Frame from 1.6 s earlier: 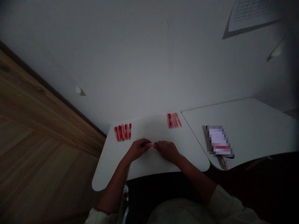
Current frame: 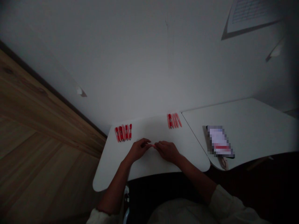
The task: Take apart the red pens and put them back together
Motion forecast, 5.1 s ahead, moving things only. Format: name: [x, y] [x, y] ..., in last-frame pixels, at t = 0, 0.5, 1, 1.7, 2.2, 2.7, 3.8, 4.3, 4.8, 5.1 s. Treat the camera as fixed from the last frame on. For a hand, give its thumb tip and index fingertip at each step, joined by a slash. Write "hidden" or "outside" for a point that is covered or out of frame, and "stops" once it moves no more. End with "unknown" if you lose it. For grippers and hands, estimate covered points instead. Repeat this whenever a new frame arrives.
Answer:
left hand: [151, 145]/[150, 145] [150, 145]/[151, 144] [149, 144]/[150, 144] [150, 144]/[149, 147] [150, 146]/[150, 146] [149, 146]/[150, 143] [148, 144]/[148, 146] [148, 145]/[148, 146] [146, 144]/[147, 145] [144, 143]/[144, 144]

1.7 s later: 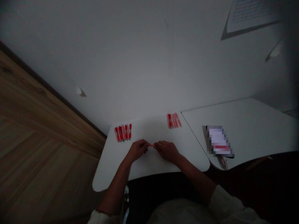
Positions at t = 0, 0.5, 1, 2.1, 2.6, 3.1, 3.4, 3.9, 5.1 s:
pink pen grip section: [151, 145] [152, 145] [151, 145] [151, 145] [151, 146] [150, 145] [147, 144] [147, 144] [140, 142]
left hand: [149, 144]/[149, 147] [150, 146]/[150, 146] [149, 146]/[149, 143] [148, 144]/[148, 146] [148, 145]/[148, 146] [146, 144]/[146, 145] [144, 143]/[144, 144] [143, 143]/[144, 144] [136, 142]/[136, 142]

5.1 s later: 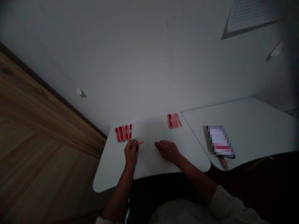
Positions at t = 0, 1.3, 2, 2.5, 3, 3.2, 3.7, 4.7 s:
left hand: [137, 142]/[137, 142] [142, 138]/[139, 139] [142, 140]/[141, 140] [142, 139]/[141, 141] [142, 138]/[139, 139] [143, 138]/[141, 135] [151, 144]/[151, 142] unknown

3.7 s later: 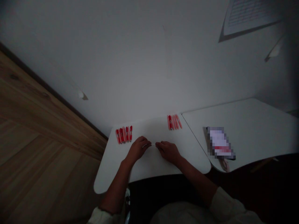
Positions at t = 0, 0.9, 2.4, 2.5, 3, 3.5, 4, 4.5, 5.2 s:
thin white ink refill: [154, 144] hidden hidden [154, 145] [153, 146] [147, 142] [148, 132] [149, 131] [147, 135]
right hand: [158, 147]/[156, 145] [158, 145]/[156, 144] [158, 147]/[155, 146] [157, 148]/[155, 147] [157, 148]/[155, 147] [158, 145]/[157, 144] [159, 144]/[157, 142] [159, 144]/[157, 143] [158, 148]/[156, 139]

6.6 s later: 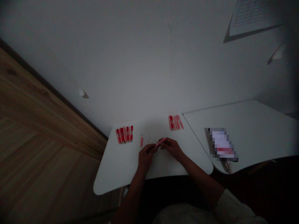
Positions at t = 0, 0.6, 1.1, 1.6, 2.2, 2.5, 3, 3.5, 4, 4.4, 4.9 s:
pink pen upper barrel: [161, 142] [161, 142] [162, 141] [162, 141] [162, 139] [162, 138] [161, 138] [161, 138] [162, 133] stops
small pink pen clicker: hidden hidden hidden hidden [157, 146] [157, 146] [157, 146] [155, 142] [152, 139] hidden hidden
left hand: [156, 148]/[156, 145] [157, 148]/[156, 145] [157, 149]/[157, 145] [156, 149]/[157, 145] [155, 148]/[156, 146] [156, 149]/[156, 146] [157, 148]/[156, 146] [157, 149]/[157, 146] [154, 139]/[154, 140] [155, 135]/[154, 136] [156, 137]/[153, 134]
right hand: [161, 143]/[160, 142] [163, 141]/[162, 141] [164, 140]/[164, 141] [165, 138]/[165, 140] [162, 141]/[160, 140] [161, 141]/[160, 140] [160, 140]/[160, 140] [159, 140]/[159, 141] [162, 136]/[162, 134] [162, 136]/[162, 129] [161, 138]/[161, 131]

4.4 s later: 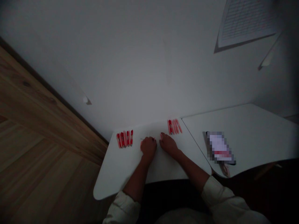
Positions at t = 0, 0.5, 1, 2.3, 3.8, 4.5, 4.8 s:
left hand: [155, 139]/[154, 140] [155, 141]/[153, 138] [154, 141]/[153, 138] [153, 142]/[153, 137] [135, 152]/[137, 161] [138, 153]/[139, 162] [139, 152]/[140, 155]
right hand: [161, 140]/[161, 134] [160, 142]/[160, 135] [160, 144]/[160, 135] [160, 145]/[160, 137] [168, 149]/[171, 156] stops

